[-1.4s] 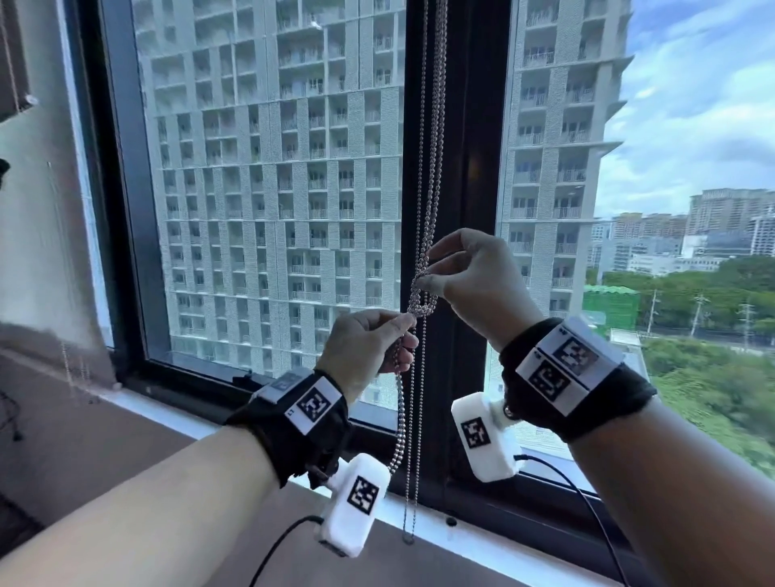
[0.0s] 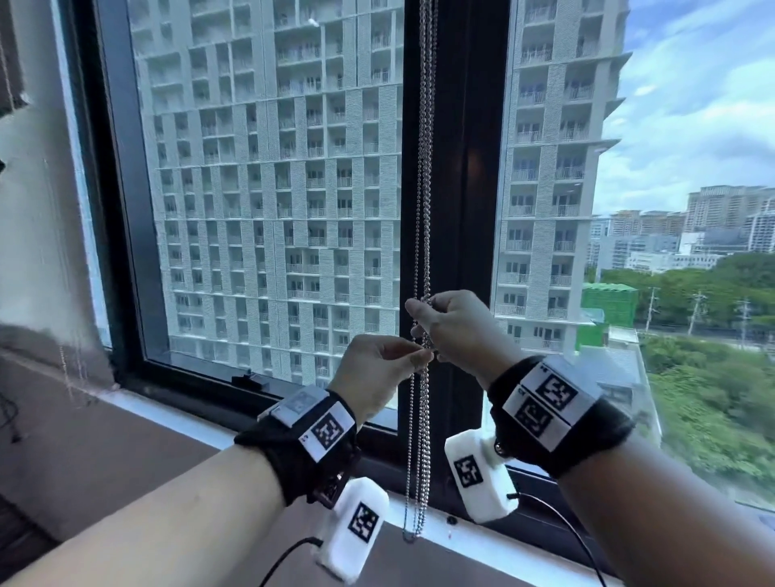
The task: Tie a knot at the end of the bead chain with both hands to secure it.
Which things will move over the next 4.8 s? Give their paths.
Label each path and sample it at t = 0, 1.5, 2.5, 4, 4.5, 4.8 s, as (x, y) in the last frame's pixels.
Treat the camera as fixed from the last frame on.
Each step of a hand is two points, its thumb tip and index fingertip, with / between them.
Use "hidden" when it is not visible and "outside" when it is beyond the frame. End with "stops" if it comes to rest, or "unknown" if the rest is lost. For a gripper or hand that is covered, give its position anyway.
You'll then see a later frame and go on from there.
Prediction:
silver bead chain: (424, 297) (422, 251) (418, 255) (428, 290) (423, 292) (417, 299)
left hand: (434, 353)/(434, 356) (439, 273)/(434, 277) (404, 258)/(411, 269) (424, 309)/(419, 318) (410, 333)/(419, 335) (407, 316)/(417, 330)
right hand: (407, 295)/(419, 328) (406, 240)/(415, 242) (405, 240)/(411, 240) (413, 263)/(419, 269) (411, 291)/(410, 292) (404, 295)/(408, 305)

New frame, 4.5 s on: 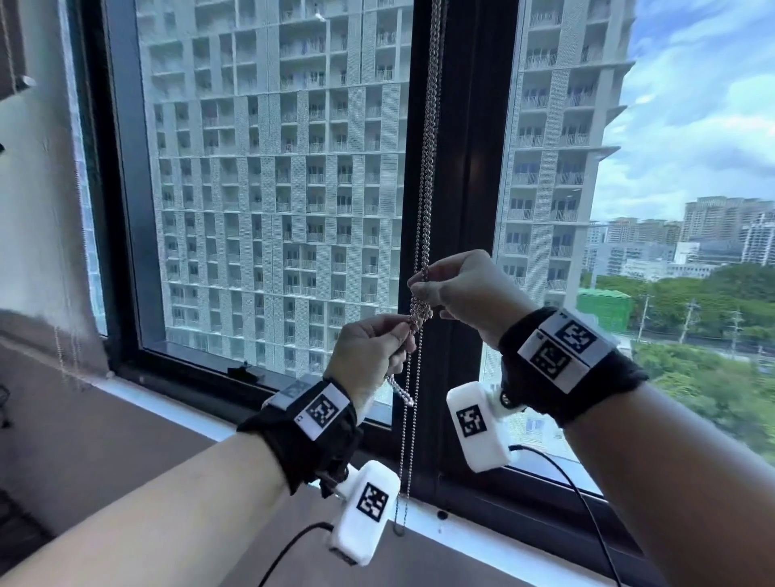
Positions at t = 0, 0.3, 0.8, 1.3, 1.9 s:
left hand: (408, 328)/(418, 330) (406, 311)/(416, 325) (414, 334)/(423, 348) (416, 340)/(415, 348) (382, 307)/(364, 291)
right hand: (411, 286)/(410, 288) (404, 290)/(407, 300) (407, 340)/(409, 332) (409, 326)/(413, 323) (409, 324)/(431, 297)

